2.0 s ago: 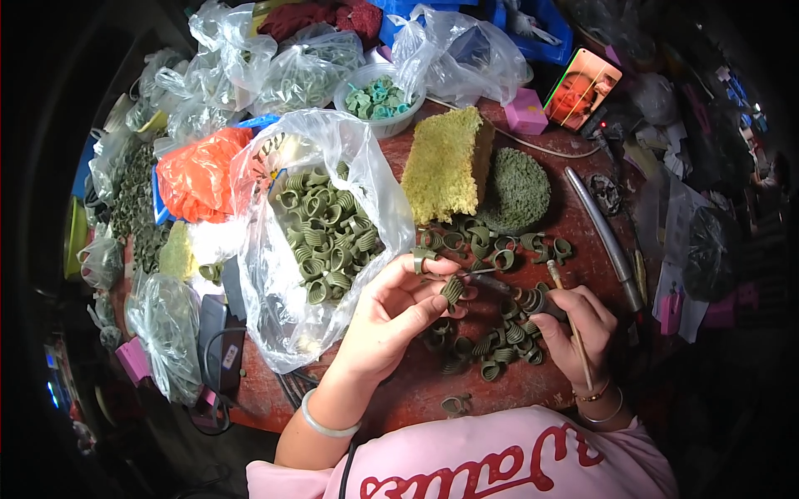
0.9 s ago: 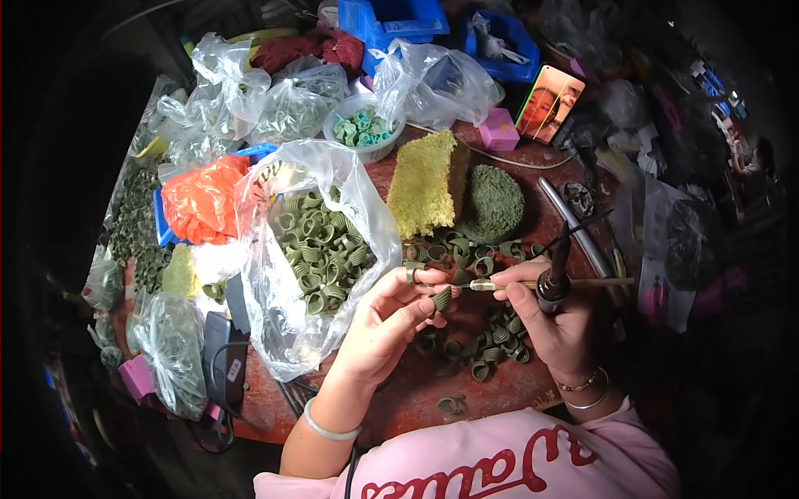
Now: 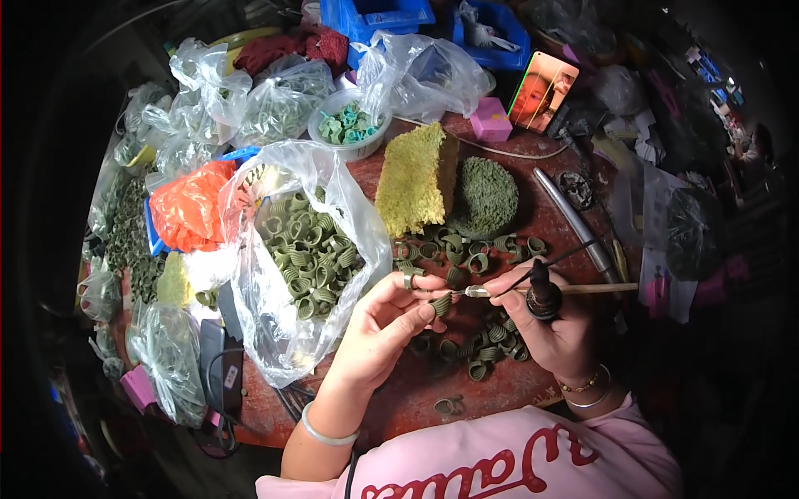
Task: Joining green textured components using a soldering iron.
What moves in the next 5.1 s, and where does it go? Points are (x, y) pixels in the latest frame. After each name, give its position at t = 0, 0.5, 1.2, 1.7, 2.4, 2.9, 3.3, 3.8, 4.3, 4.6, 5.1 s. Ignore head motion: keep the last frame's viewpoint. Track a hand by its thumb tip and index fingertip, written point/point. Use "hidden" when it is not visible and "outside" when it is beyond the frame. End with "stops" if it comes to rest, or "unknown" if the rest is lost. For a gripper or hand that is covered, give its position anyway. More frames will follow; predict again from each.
green ribbed ring component: (441, 306) (447, 311) (437, 299) (421, 283) (435, 297) stops
soldering iron: (542, 294) (542, 306) (563, 289) (509, 246) (505, 312) (503, 313) (517, 304) (517, 302) (581, 294) (575, 293) (512, 310)
wooden-handled craft knife: (549, 289) (546, 295) (571, 289) (541, 265) (543, 324) (539, 324) (550, 321) (549, 315) (559, 296) (581, 295) (551, 323)
left hand: (428, 310)/(436, 281) (437, 322)/(435, 295) (430, 311)/(429, 278) (408, 290)/(407, 258) (424, 307)/(422, 269) (427, 309)/(423, 270) (426, 309)/(424, 270) (429, 308)/(428, 272) (431, 311)/(435, 276) (428, 310)/(434, 276) (427, 309)/(429, 272)
right hand: (505, 304)/(502, 286) (498, 304)/(494, 296) (525, 293)/(530, 274) (526, 269)/(529, 244) (509, 326)/(524, 305) (505, 327)/(520, 305) (516, 319)/(532, 298) (515, 319)/(528, 295) (532, 298)/(523, 288) (539, 291)/(536, 285) (513, 325)/(529, 302)

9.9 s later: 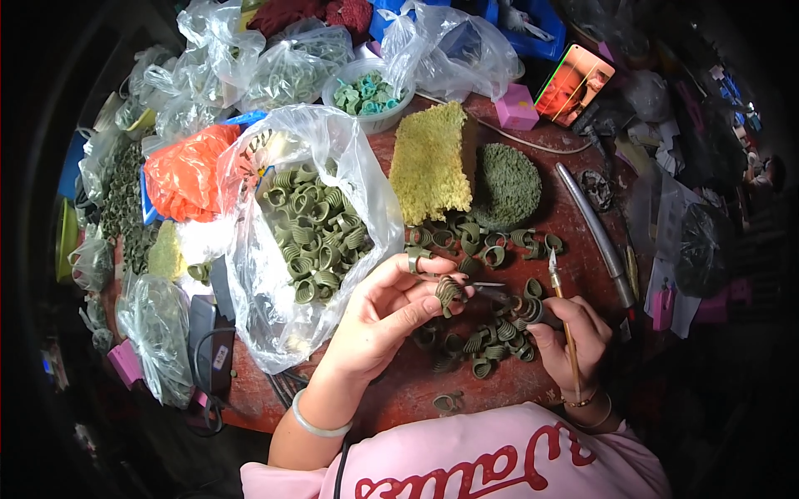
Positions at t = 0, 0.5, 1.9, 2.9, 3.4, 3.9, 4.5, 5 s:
green ribbed ring component: (449, 292) (444, 289) (443, 287) (457, 302) (459, 308) stops
soldering iron: (527, 308) (521, 310) (540, 297) (606, 305) (572, 308) (556, 321) (543, 311) (517, 355)
wooden-handled craft knife: (566, 324) (562, 325) (576, 318) (569, 298) (580, 298) (573, 305) (566, 302) (557, 328)
left hand: (436, 303)/(443, 262) (433, 300)/(438, 259) (432, 298)/(441, 261) (449, 322)/(449, 274) stops
right hand: (525, 324)/(545, 303) (522, 327)/(543, 305) (538, 313)/(557, 295) (544, 299)/(546, 289) (525, 307)/(530, 297) (513, 310)/(516, 305) (504, 321)/(510, 315) (496, 328)/(499, 323)

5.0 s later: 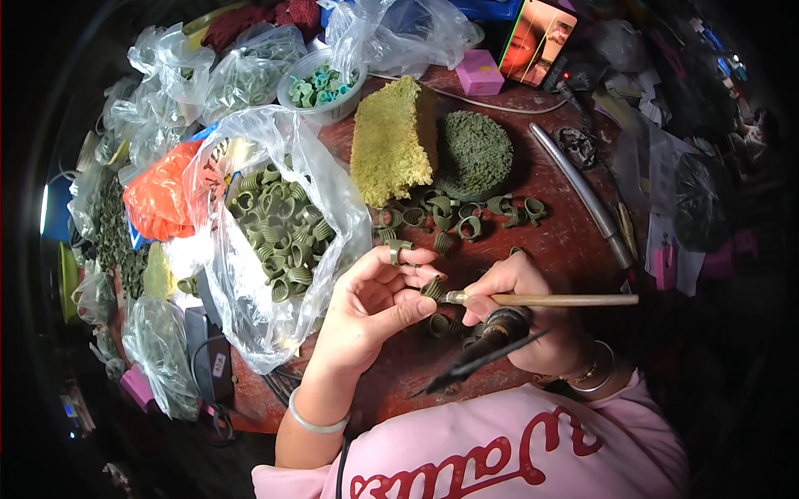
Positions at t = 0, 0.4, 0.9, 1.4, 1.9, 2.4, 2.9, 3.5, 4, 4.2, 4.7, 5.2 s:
green ribbed ring component: (432, 289) (434, 281) (420, 268) (416, 266) stops
soldering iron: (499, 332) (509, 324) (579, 291) (517, 281) (504, 282) (503, 281) (511, 270) (507, 281) (503, 282) (500, 283) (504, 282) (519, 267)
wooden-handled craft knife: (541, 299) (542, 292) (562, 276) (559, 289) (553, 297) (551, 295) (557, 292) (553, 297) (552, 297) (551, 298) (554, 298) (563, 291)
left hand: (428, 309)/(423, 257) (431, 297)/(421, 247) (423, 287)/(407, 241) (415, 287)/(405, 238) stops
right hand: (473, 306)/(477, 300) (475, 300)/(482, 288) (513, 290)/(511, 295) (511, 299)/(534, 268) (507, 298)/(528, 275) (506, 295)/(526, 275) (512, 287)/(533, 267) (508, 296)/(530, 276) (508, 296)/(528, 276) (506, 297)/(526, 277) (509, 295)/(529, 278) (516, 285)/(542, 265)

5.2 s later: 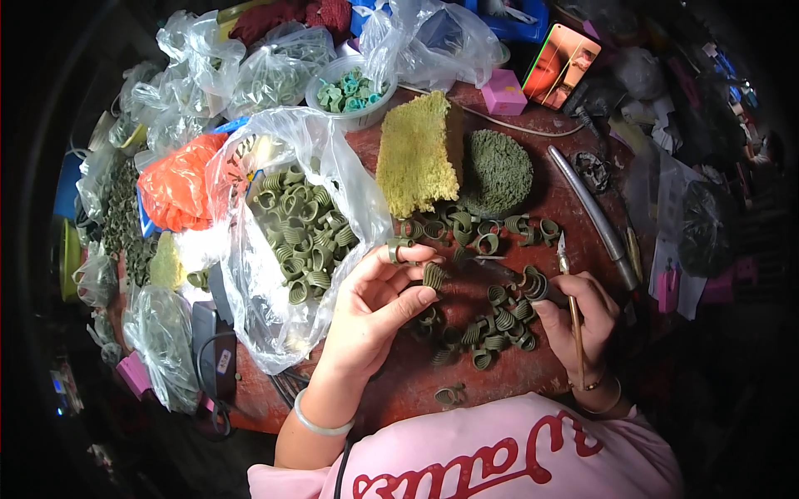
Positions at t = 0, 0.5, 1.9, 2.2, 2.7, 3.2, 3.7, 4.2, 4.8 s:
green ribbed ring component: (433, 276) (435, 278) (439, 284) (441, 285) (445, 291) (443, 291) (442, 287) (435, 277) (439, 283)
soldering iron: (533, 284) (518, 298) (520, 297) (521, 296) (520, 298) (514, 300) (531, 297) (528, 294) (518, 299)
left hand: (431, 298)/(423, 253) (429, 300)/(424, 253) (432, 303)/(429, 259) (432, 304)/(430, 260) (434, 310)/(433, 270) (435, 309)/(434, 268) (432, 305)/(430, 266) (424, 292)/(430, 253) (430, 301)/(432, 261)
right hand: (529, 302)/(554, 284) (519, 312)/(541, 294) (522, 312)/(545, 294) (523, 311)/(544, 293) (522, 312)/(544, 293) (516, 315)/(540, 298) (527, 312)/(552, 293) (527, 309)/(551, 292) (520, 315)/(542, 296)

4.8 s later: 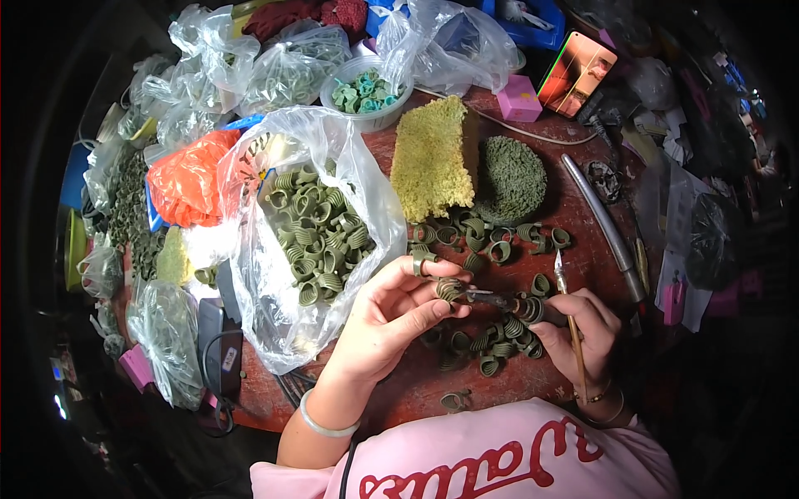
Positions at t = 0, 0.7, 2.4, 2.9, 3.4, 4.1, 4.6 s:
soldering iron: (528, 308) (531, 309) hidden (535, 306) (528, 310) (539, 306) (563, 247)
wooden-handled craft knife: (572, 324) (574, 324) hidden (577, 323) (573, 324) (579, 323) (592, 298)

